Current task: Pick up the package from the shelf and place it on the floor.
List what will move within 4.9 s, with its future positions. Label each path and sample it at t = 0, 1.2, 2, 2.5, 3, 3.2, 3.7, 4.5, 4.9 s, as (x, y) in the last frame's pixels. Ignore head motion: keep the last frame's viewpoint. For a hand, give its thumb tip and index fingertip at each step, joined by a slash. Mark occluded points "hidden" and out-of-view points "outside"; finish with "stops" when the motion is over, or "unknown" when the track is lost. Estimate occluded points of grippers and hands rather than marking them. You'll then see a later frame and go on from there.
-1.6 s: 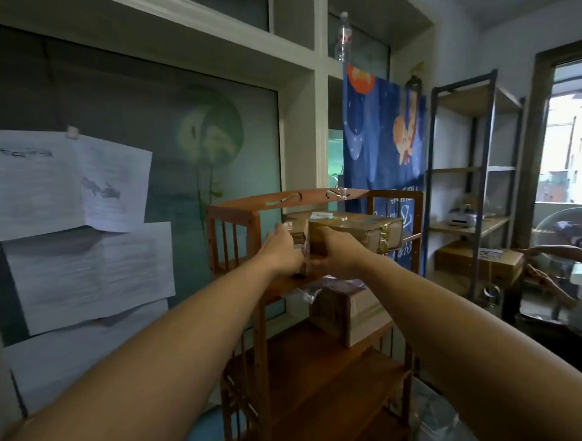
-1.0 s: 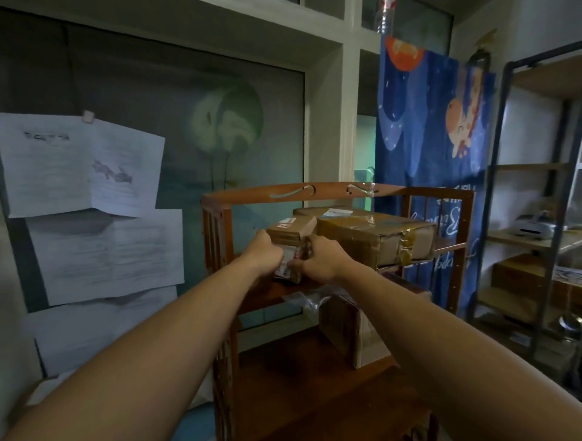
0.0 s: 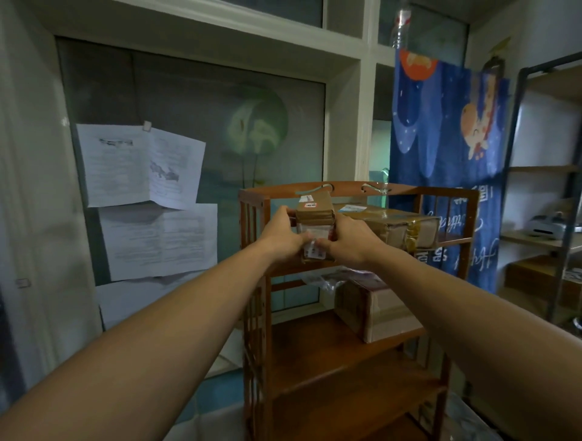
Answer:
narrow cardboard box with red sticker: (315, 223) outside outside hidden hidden hidden hidden hidden hidden
left hand: (313, 232)/(301, 213) outside outside unknown
right hand: (314, 239)/(316, 222) outside outside unknown

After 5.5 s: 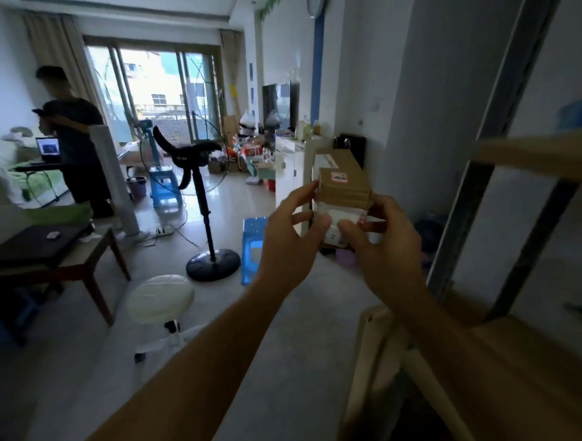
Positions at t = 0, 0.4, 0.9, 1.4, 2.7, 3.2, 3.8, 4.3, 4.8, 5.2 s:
narrow cardboard box with red sticker: (342, 195) (313, 324) (315, 424) outside outside outside outside outside outside outside
left hand: (322, 214)/(316, 182) (300, 349)/(295, 321) outside/(295, 421) outside outside outside outside outside outside outside
right hand: (343, 224)/(355, 201) (314, 349)/(323, 328) outside/(327, 435) outside outside outside outside outside outside outside

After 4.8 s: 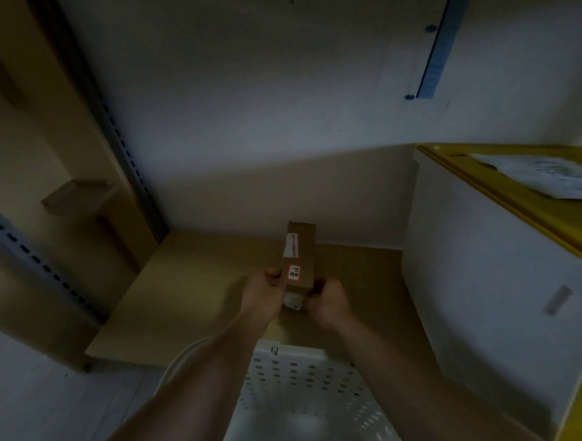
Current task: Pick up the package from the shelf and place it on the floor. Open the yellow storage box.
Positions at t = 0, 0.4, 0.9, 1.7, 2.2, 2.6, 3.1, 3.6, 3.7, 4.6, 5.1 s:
yellow storage box lid: (575, 423) (575, 423) (575, 423) (575, 423) (575, 423) outside outside outside outside outside outside
left hand: (293, 268)/(286, 274) (275, 267)/(272, 258) (290, 307)/(289, 255) outside outside outside outside outside/(559, 312) outside/(542, 313) (561, 398)/(572, 332) outside/(538, 325)
right hand: (297, 302)/(305, 288) (314, 301)/(326, 280) (336, 359)/(345, 269) outside outside outside outside outside outside outside outside

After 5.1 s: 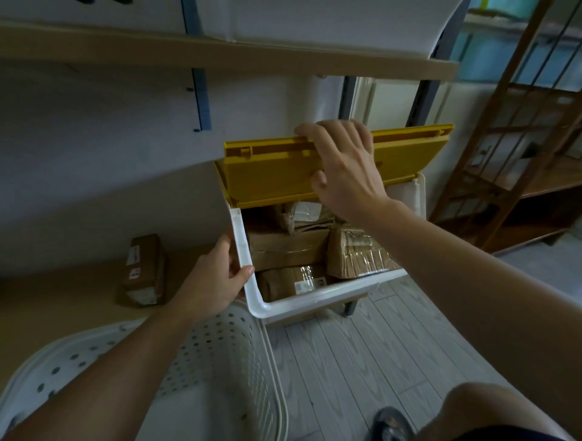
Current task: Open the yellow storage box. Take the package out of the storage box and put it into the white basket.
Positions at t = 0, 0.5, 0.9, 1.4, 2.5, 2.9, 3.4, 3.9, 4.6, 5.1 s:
crumpled taped cardboard package with white label: (362, 251) (362, 251) (362, 251) (364, 249) (352, 240) (247, 257) (45, 273) (46, 270) (46, 252) (71, 258)
left hand: (254, 265)/(242, 239) (267, 261)/(262, 256) (333, 261)/(325, 248) (348, 260)/(331, 252) (312, 267)/(291, 242) (189, 285)/(178, 265) outside outside (45, 269)/(30, 240) (65, 271)/(60, 252)
right hand: (315, 173)/(303, 129) (336, 248)/(327, 211) (374, 241)/(381, 204) (366, 249)/(369, 217) (374, 237)/(397, 193) (289, 241)/(309, 203) (127, 252)/(154, 208) (118, 253)/(148, 203) (108, 256)/(128, 230) (119, 271)/(134, 237)

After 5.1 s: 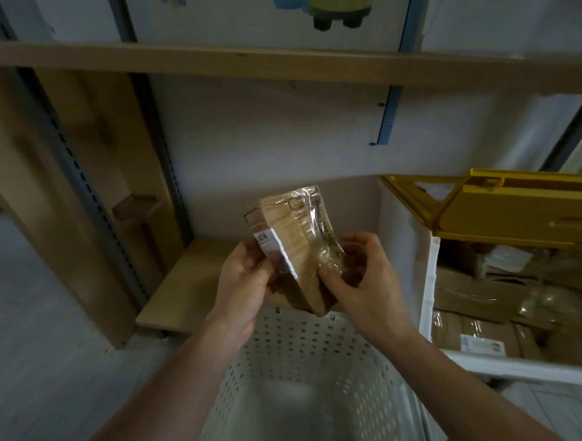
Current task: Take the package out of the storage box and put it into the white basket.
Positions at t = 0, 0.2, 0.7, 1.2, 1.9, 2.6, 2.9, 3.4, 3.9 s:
crumpled taped cardboard package with white label: (297, 248) (297, 248) (307, 239) (310, 240) (326, 236) (314, 258) (298, 256) (296, 253) (300, 240)
left hand: (280, 255)/(278, 238) (282, 253)/(281, 240) (296, 254)/(289, 228) (300, 254)/(287, 229) (323, 293)/(299, 234) (278, 258)/(262, 238) (264, 244)/(232, 233) (250, 242)/(238, 224) (251, 237)/(245, 238)
right hand: (320, 269)/(339, 242) (324, 264)/(331, 249) (330, 261)/(326, 243) (338, 259)/(322, 246) (347, 263)/(337, 247) (353, 262)/(366, 254) (336, 277)/(354, 266) (333, 274)/(346, 249) (360, 241)/(351, 246)

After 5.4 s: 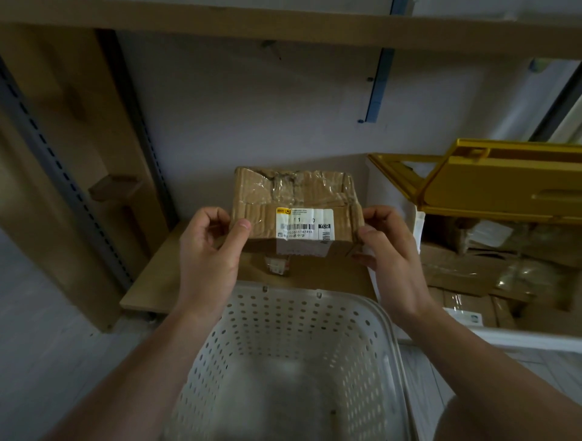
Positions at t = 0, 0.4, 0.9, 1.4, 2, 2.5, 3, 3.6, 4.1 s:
crumpled taped cardboard package with white label: (296, 212) (299, 231) (293, 262) (267, 343) (263, 367) (265, 372) stops
left hand: (246, 221)/(239, 229) (245, 219)/(243, 216) (242, 248)/(240, 238) (239, 345)/(232, 331) (250, 373)/(249, 365) (252, 366)/(247, 363) (257, 316)/(253, 292) (315, 256)/(314, 211) (463, 270)/(454, 229)
right hand: (362, 225)/(352, 219) (361, 223)/(352, 209) (341, 256)/(342, 256) (293, 336)/(301, 339) (280, 350)/(289, 359) (283, 375)/(296, 356) (283, 338)/(289, 308) (352, 280)/(360, 220) (453, 274)/(469, 229)

